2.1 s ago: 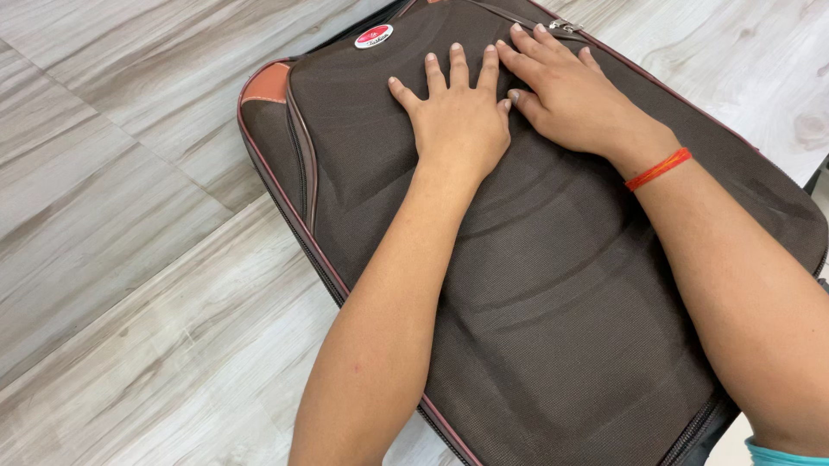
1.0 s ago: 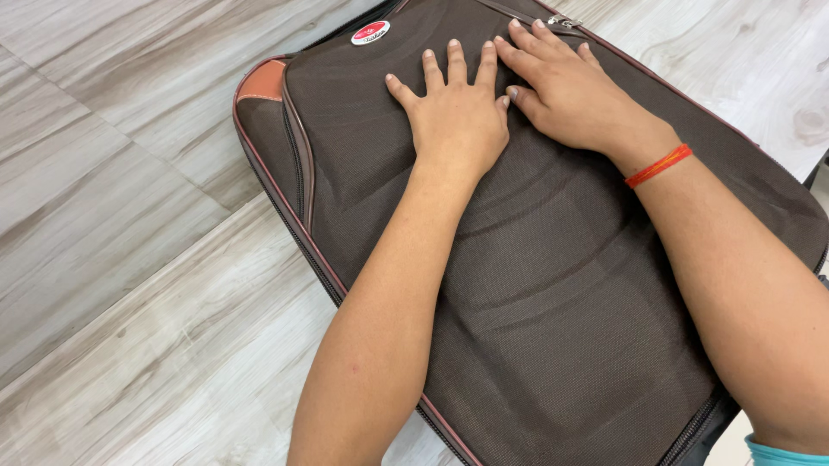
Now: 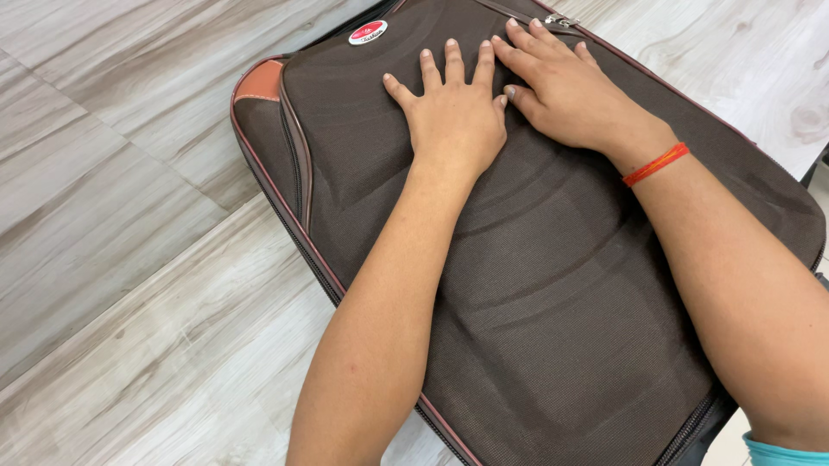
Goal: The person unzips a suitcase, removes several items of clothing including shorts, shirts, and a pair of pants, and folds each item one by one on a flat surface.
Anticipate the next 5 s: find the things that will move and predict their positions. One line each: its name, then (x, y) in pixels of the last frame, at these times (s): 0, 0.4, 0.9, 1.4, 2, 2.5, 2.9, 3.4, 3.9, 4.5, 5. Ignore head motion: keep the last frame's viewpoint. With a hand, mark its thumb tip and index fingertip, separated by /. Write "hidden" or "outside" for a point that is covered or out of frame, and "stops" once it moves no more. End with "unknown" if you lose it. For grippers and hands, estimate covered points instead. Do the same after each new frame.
left hand: (499, 98)/(483, 40) (500, 98)/(484, 41) (494, 109)/(478, 52) (519, 146)/(466, 92) (506, 245)/(457, 169) (500, 248)/(452, 175) (499, 247)/(451, 176) (493, 245)/(446, 174) (492, 247)/(446, 178) (340, 101)/(298, 68) (321, 49)/(316, 62)
right hand: (513, 94)/(500, 39) (513, 94)/(499, 39) (520, 89)/(512, 37) (571, 69)/(577, 37) (633, 78)/(632, 83) (689, 130)/(673, 121) (710, 131)/(695, 136) (703, 128)/(696, 137) (679, 126)/(698, 123) (413, 183)/(450, 116) (422, 184)/(466, 117)

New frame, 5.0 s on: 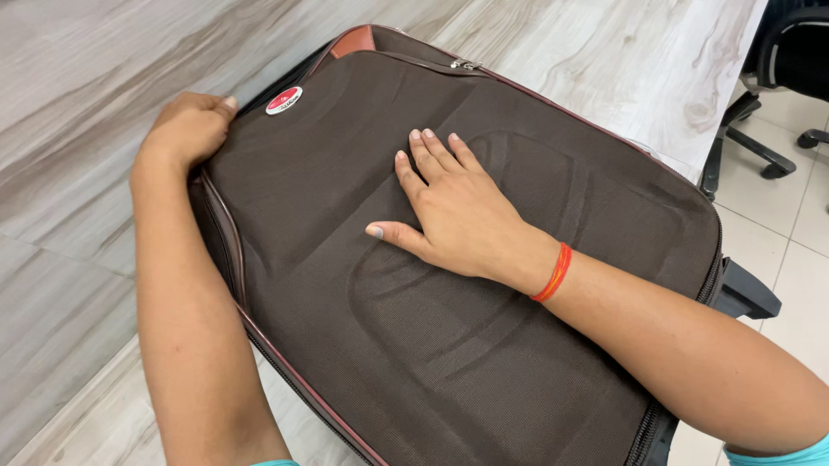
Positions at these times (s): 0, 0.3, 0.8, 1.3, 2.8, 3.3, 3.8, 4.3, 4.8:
brown wheeled suitcase: (453, 252) (450, 251) (449, 248) (446, 248) (477, 295) (482, 336) (464, 315) (452, 276) (449, 282)
left hand: (236, 98)/(233, 109) (190, 118)/(199, 137) (152, 145)/(178, 136) (147, 178)/(157, 159) outside outside outside outside outside
right hand: (375, 232)/(406, 153) (378, 229)/(409, 151) (379, 224)/(408, 147) (377, 223)/(407, 146) (396, 384)/(337, 328) outside outside outside outside

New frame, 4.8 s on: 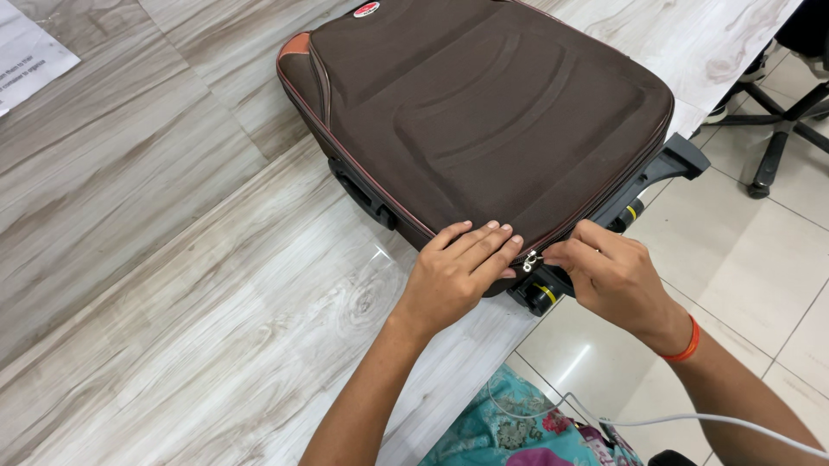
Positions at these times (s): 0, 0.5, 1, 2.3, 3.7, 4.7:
left hand: (517, 272)/(518, 241) (518, 254)/(519, 239) (519, 258)/(518, 243) (525, 248)/(515, 253) (524, 259)/(537, 241) (519, 254)/(534, 246)
right hand: (555, 255)/(553, 256) (546, 266)/(548, 263) (545, 256)/(559, 256) (498, 284)/(513, 273) (620, 204)/(630, 211) (654, 49)/(663, 46)

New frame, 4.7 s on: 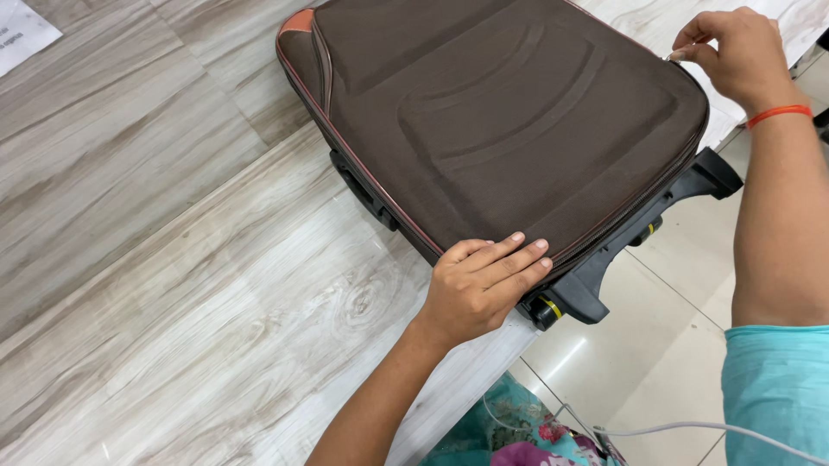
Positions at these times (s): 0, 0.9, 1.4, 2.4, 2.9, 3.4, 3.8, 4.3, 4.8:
brown wheeled suitcase: (490, 127) (502, 144) (510, 144) (511, 134) stops
navy anchor-print pants: hidden (422, 63) (422, 63) (422, 63) (430, 65) (434, 55) (292, 116) (172, 321) (230, 338)
left hand: (526, 273)/(542, 265) (554, 271)/(539, 219) (539, 257)/(537, 222) (419, 104)/(372, 70) (409, 96)/(362, 84) (382, 45)/(384, 40) (135, 63)/(165, 30) outside (100, 444)/(73, 445)
right hand: (679, 53)/(689, 51) (774, 37)/outside (736, 77)/(736, 67) (430, 136)/(418, 93) (447, 126)/(432, 84) unknown

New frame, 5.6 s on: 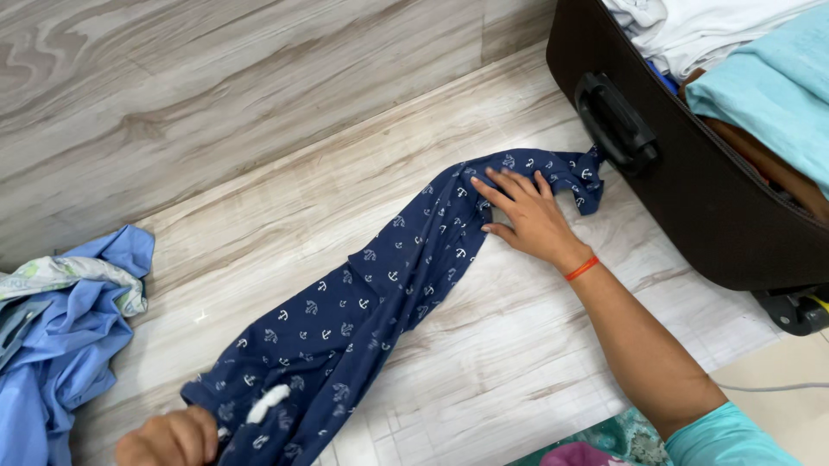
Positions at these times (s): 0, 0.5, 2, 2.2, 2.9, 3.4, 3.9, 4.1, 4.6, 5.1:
navy anchor-print pants: (395, 274) (400, 281) (406, 269) (464, 224) (399, 269) (382, 313) (179, 369) (170, 369) (184, 297) (184, 297)
left hand: (145, 419)/(193, 393) (387, 361)/(366, 341) (267, 326)/(275, 293) (308, 304)/(307, 288) (288, 300)/(273, 293) (343, 278)/(302, 283) (130, 227)/(95, 200) (160, 259)/(113, 233) (222, 304)/(181, 298) (216, 309)/(183, 300)
right hand: (484, 229)/(474, 176) (463, 246)/(431, 230) (538, 196)/(531, 178) (596, 165)/(581, 138) (522, 278)/(498, 214) (499, 390)/(459, 342) outside/(318, 409) outside outside (398, 308)/(384, 263)

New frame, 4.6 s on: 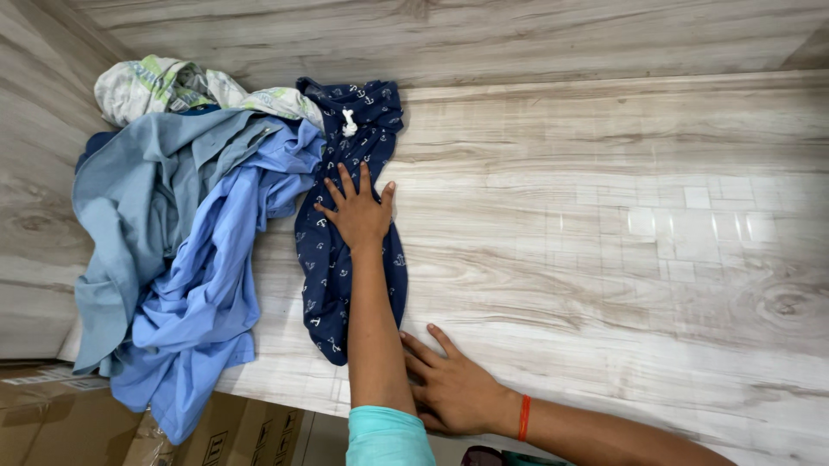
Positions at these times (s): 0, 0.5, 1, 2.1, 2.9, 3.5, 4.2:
light blue drawstring shorts: outside outside outside outside (683, 214) stops
left hand: (392, 183)/(361, 163) (382, 186)/(358, 166) (611, 134)/(590, 125) outside (683, 273)/(677, 205) (697, 287)/(678, 221) (693, 288)/(674, 223)
right hand: (407, 421)/(391, 382) (597, 259)/(607, 210) outside outside (778, 220)/(787, 197) (779, 221)/(786, 200) (769, 230)/(768, 218)

